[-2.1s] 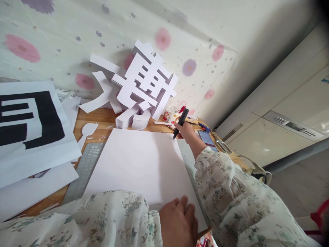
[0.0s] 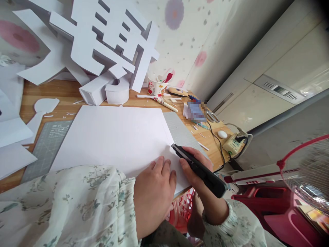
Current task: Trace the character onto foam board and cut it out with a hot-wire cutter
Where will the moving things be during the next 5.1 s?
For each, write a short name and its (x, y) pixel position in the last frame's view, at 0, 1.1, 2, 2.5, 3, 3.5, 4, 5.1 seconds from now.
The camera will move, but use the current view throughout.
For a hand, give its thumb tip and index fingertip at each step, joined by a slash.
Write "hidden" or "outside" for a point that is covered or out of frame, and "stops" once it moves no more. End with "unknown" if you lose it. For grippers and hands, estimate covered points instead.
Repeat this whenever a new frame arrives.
black utility knife: (198, 169) (199, 181) (210, 202) (216, 214) (225, 232) (224, 246) outside outside
left hand: (169, 201)/(172, 172) (169, 193)/(173, 172) (171, 189)/(172, 171) (166, 190)/(172, 173) (167, 192)/(172, 171) (166, 194)/(172, 171) (166, 194)/(172, 171) (168, 192)/(175, 174)
right hand: (182, 159)/(183, 150) (182, 170)/(181, 160) (190, 185)/(188, 175) (194, 193)/(193, 182) (199, 204)/(196, 191) (199, 219)/(199, 197) (198, 221)/(198, 203) (193, 222)/(199, 212)

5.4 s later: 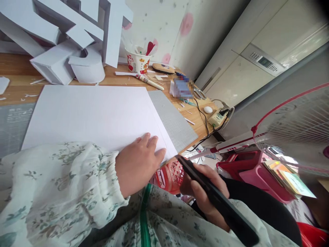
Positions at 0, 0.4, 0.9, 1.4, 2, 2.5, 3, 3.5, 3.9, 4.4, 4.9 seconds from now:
black utility knife: (215, 195) (202, 178) (200, 177) (200, 184) (197, 198) (188, 198) (198, 195) (202, 194) (192, 175) (197, 163) (200, 153)
left hand: (155, 164)/(161, 151) (156, 162)/(161, 152) (156, 164)/(162, 150) (156, 162)/(160, 152) (156, 163)/(161, 151) (155, 162)/(161, 151) (156, 163)/(161, 151) (155, 162)/(161, 152) (154, 163)/(161, 152) (155, 164)/(165, 148) (165, 158)/(169, 152)
right hand: (191, 179)/(194, 166) (183, 164)/(182, 152) (181, 164)/(180, 152) (181, 169)/(178, 158) (183, 182)/(182, 168) (178, 181)/(181, 172) (184, 181)/(183, 168) (187, 181)/(186, 167) (181, 162)/(180, 148) (180, 152)/(185, 140) (184, 146)/(189, 132)

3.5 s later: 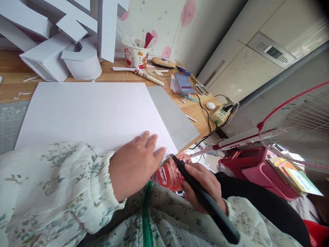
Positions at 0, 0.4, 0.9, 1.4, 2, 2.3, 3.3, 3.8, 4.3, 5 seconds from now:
black utility knife: (204, 196) (193, 175) (199, 163) (201, 152) (199, 148) (199, 141) hidden hidden hidden (208, 124)
white foam board: (93, 117) (93, 117) (93, 117) (97, 116) (95, 113) (109, 117) stops
left hand: (154, 161)/(160, 150) (154, 162)/(161, 150) (154, 163)/(165, 147) (164, 159)/(168, 151) (162, 158)/(168, 151) (153, 161)/(163, 154) unknown
right hand: (188, 182)/(186, 167) (182, 161)/(180, 147) (180, 151)/(186, 138) (184, 145)/(190, 130) (181, 145)/(188, 129) (184, 137)/(190, 123) unknown

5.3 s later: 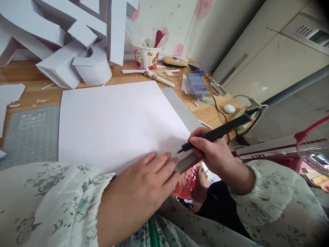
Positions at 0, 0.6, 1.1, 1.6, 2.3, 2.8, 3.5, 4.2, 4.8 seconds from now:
black utility knife: (216, 133) (217, 136) (219, 138) (218, 139) (219, 136) (220, 133) (220, 129) (220, 127) (218, 125)
right hand: (189, 139)/(192, 142) (189, 140)/(193, 145) (188, 142)/(192, 146) (188, 142)/(193, 146) (190, 142)/(195, 145) (192, 141)/(196, 144) (197, 137)/(198, 138) (190, 139)/(198, 140) (189, 138)/(196, 139)

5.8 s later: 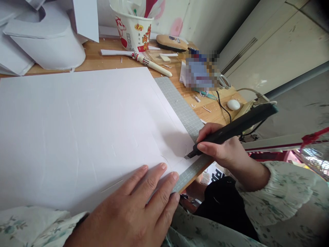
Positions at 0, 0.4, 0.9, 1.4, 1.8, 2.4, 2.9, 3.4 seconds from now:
black utility knife: (232, 130) (231, 126) (231, 123) (226, 121) (224, 118) (222, 115) (218, 111) (212, 110)
right hand: (193, 146)/(201, 145) (194, 144)/(201, 143) (192, 145)/(201, 138) (189, 147)/(199, 140) (189, 146)/(197, 139) (188, 145)/(197, 137) (188, 141)/(196, 134) (187, 141)/(193, 135)

